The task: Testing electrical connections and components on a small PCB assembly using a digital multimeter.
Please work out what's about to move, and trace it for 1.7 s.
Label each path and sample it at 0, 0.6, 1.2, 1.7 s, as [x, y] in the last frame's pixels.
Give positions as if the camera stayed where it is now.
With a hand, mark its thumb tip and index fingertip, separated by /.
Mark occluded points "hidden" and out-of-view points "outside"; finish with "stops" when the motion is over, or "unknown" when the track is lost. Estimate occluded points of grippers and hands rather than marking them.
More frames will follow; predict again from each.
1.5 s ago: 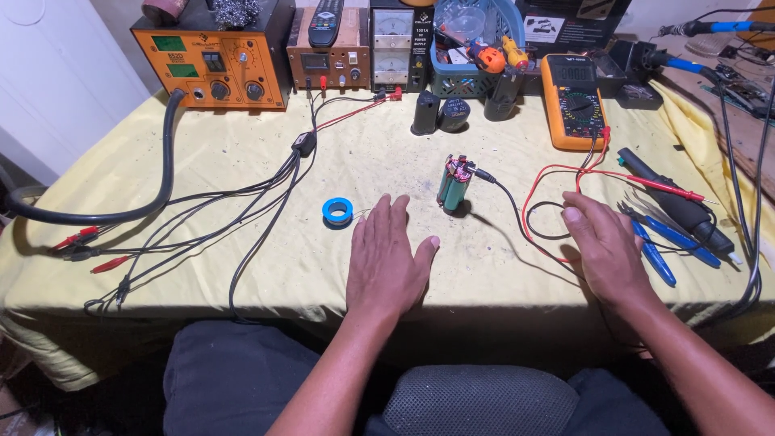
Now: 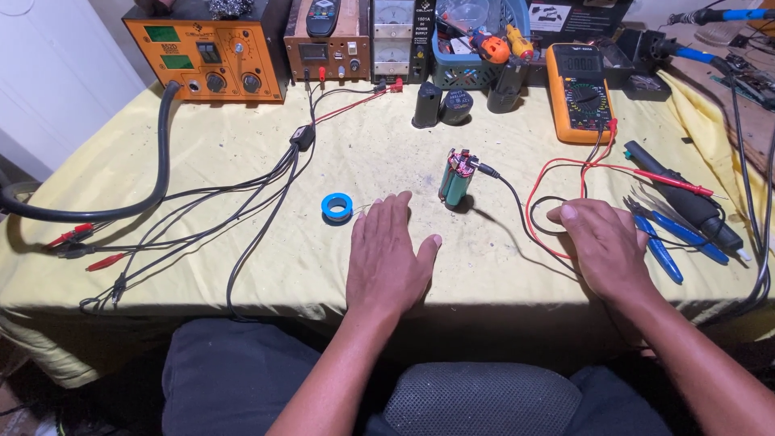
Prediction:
left hand: [433, 236]/[405, 195] [434, 237]/[414, 227] [433, 238]/[405, 204] [434, 231]/[396, 182]

